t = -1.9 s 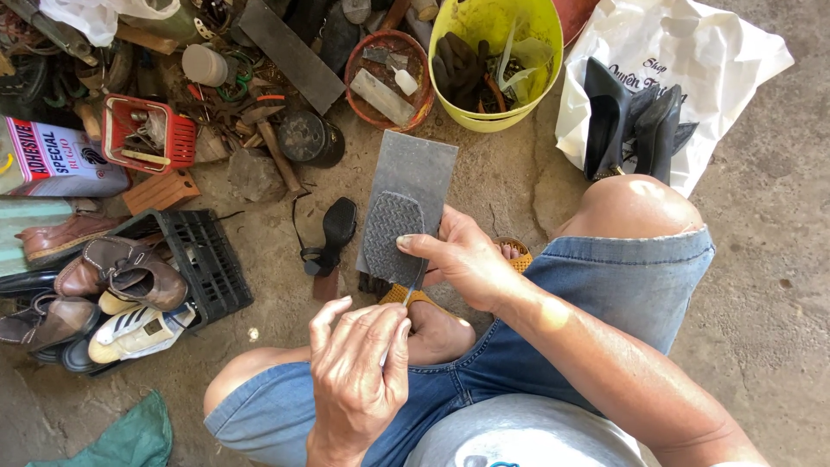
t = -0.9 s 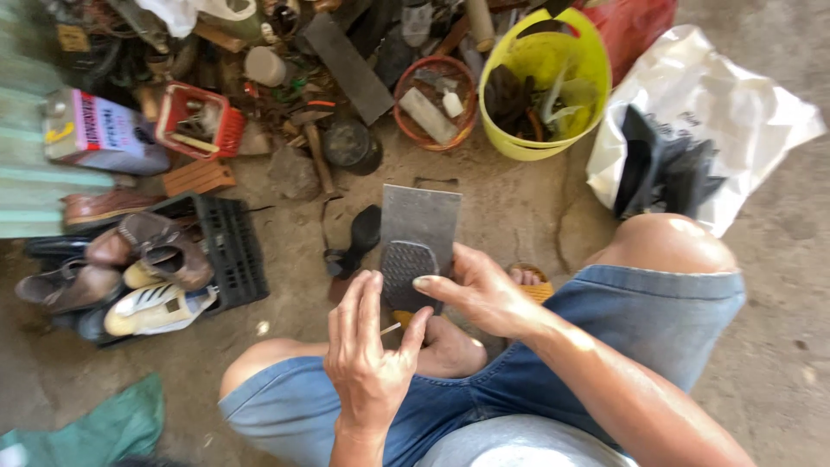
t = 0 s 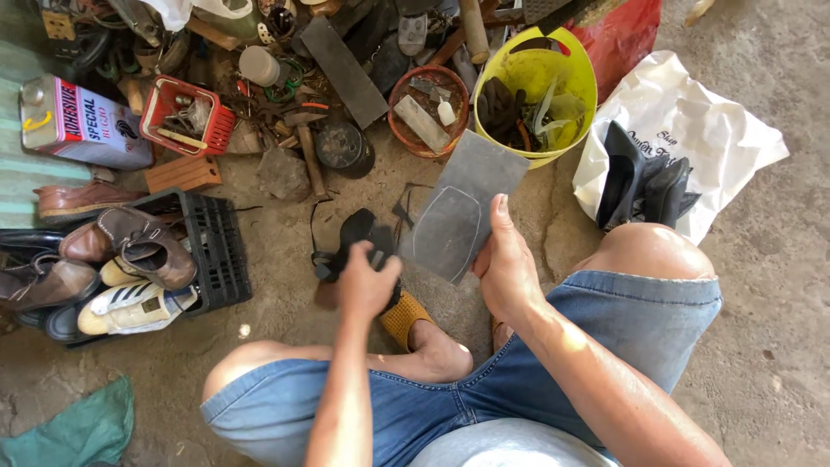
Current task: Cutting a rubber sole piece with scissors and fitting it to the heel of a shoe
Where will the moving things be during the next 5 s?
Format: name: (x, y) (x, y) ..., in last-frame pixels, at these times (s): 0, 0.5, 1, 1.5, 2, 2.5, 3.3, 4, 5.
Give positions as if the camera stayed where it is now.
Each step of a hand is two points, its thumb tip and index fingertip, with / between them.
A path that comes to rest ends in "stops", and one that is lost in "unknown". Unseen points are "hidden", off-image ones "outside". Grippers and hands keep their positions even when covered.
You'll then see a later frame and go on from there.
gray rubber sheet with traced outline: (463, 208) (476, 198) (471, 204) (450, 212) (424, 210) (419, 224) (450, 257) (459, 270) (458, 272)
black textured sole piece: (381, 249) (430, 268) stops
large scissors with black wrapped handles: hidden (388, 259) (392, 254) (391, 264) (382, 252) (362, 316) (416, 338) (427, 340) (427, 339)
left hand: (398, 260)/(372, 247) (422, 275)/(414, 279) (387, 266)/(389, 267) (392, 286)/(381, 284) (387, 274)/(383, 280) (407, 347)/(391, 337) (423, 378)/(417, 332) (432, 374)/(431, 340) (432, 375)/(433, 341)
right hand: (508, 204)/(484, 264) (518, 178)/(481, 233) (516, 184)/(472, 193) (443, 238)/(449, 218) (430, 237)/(431, 212) (443, 258)/(444, 227) (468, 266)/(475, 247) (477, 277)/(485, 260) (477, 279)/(486, 262)

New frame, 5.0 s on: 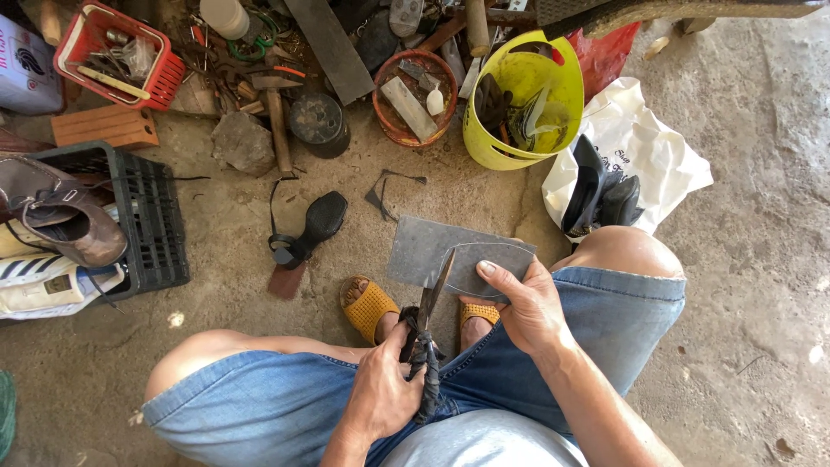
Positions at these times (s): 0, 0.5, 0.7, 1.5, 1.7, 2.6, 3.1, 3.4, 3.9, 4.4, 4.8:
gray rubber sheet with traced outline: (460, 259) (463, 258) (464, 257) (456, 269) (456, 270) (454, 292) (469, 275) (480, 259) (473, 259) (495, 249) (492, 252)
large scissors with black wrapped handles: (424, 327) (424, 326) (424, 326) (424, 326) (425, 329) (426, 336) (424, 318) (389, 301) (378, 306) (430, 314) (439, 314)
square rubber offcut: hidden hidden hidden hidden hidden hidden (402, 277) (378, 242) stops
left hand: (423, 365)/(424, 330) (432, 364)/(434, 348) (432, 363)/(435, 347) (425, 364)/(426, 346) (431, 362)/(425, 358) (425, 368)/(430, 340) (433, 353)/(440, 338) (418, 330)/(414, 315) (405, 338)/(396, 305) (450, 347)/(431, 328) (447, 351)/(437, 320)
right hand: (482, 268)/(487, 251) (484, 267)/(487, 250) (486, 267)/(490, 249) (474, 278)/(476, 265) (473, 279)/(477, 265) (462, 295)/(464, 280) (461, 280)/(462, 270) (486, 250)/(481, 251) (471, 273)/(476, 245) (481, 264)/(480, 248) (478, 269)/(476, 252)

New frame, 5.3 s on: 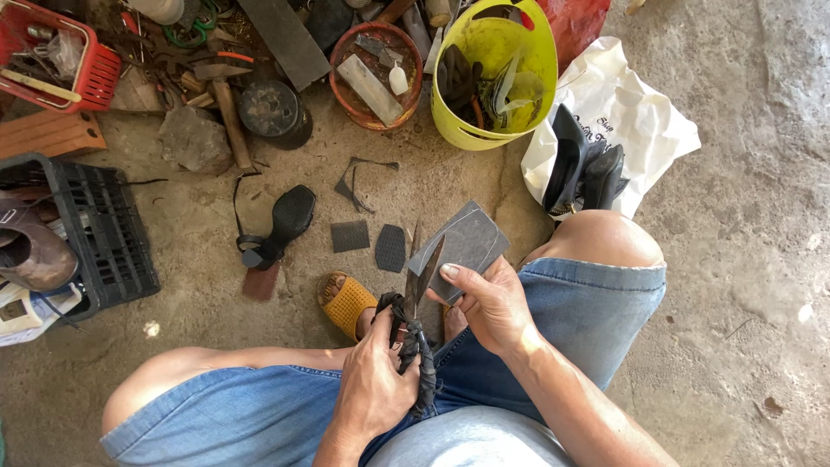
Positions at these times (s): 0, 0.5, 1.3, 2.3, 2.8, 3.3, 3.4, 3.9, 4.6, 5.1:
gray rubber sheet with traced outline: (458, 252) (457, 251) (457, 254) (449, 268) (449, 272) (441, 286) (443, 286) (443, 289) (442, 293) (437, 301)
large scissors with black wrapped handles: (410, 318) (409, 317) (405, 319) (402, 322) (398, 322) (397, 329) (397, 329) (397, 333) stops
left hand: (418, 356)/(407, 311) (416, 355)/(404, 308) (414, 357)/(403, 331) (413, 358)/(400, 325) (402, 364)/(398, 336) (398, 370)/(389, 338) (399, 374)/(389, 331) (396, 373)/(389, 340) (408, 368)/(399, 332) (403, 375)/(393, 334)
right hand: (445, 270)/(442, 251) (442, 270)/(438, 251) (440, 271)/(442, 251) (430, 281)/(435, 261) (432, 283)/(437, 267) (422, 300)/(423, 285) (424, 300)/(423, 284) (424, 300)/(424, 283) (428, 286)/(433, 279) (422, 296)/(430, 289)

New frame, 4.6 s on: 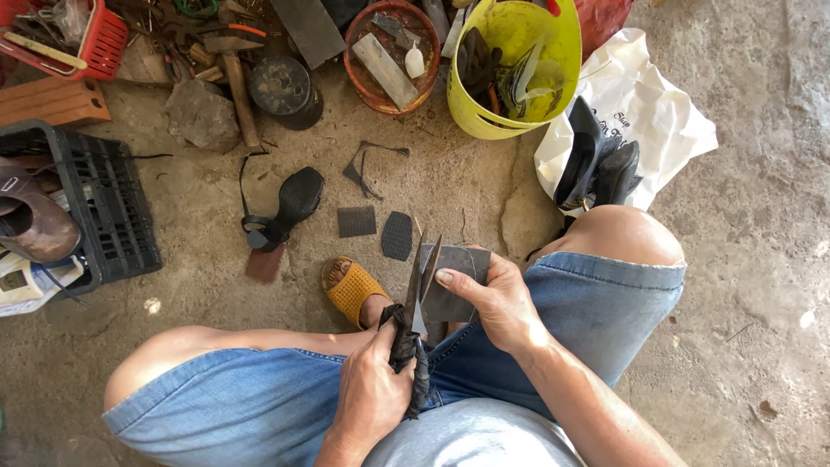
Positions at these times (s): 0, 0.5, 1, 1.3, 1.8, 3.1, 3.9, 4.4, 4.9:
gray rubber sheet with traced outline: (454, 283) (449, 290) (446, 291) (446, 292) (445, 292) (399, 255) (476, 234) (463, 242) (462, 244)
large scissors with black wrapped handles: (411, 323) (409, 326) (408, 326) (407, 327) (409, 326) (319, 275) (406, 310) (415, 312) (415, 311)
left hand: (415, 357)/(407, 320) (410, 363)/(401, 321) (409, 360)/(407, 329) (404, 363)/(404, 335) (413, 353)/(417, 338) (370, 292)/(356, 275) (409, 360)/(416, 320) (419, 349)/(417, 315) (421, 344)/(411, 308)
right hand: (441, 275)/(445, 268) (435, 285)/(442, 277) (432, 287)/(448, 286) (433, 287)/(445, 286) (430, 287)/(445, 288) (451, 285)/(434, 243) (456, 257)/(450, 244) (448, 268)/(444, 253) (444, 270)/(439, 255)

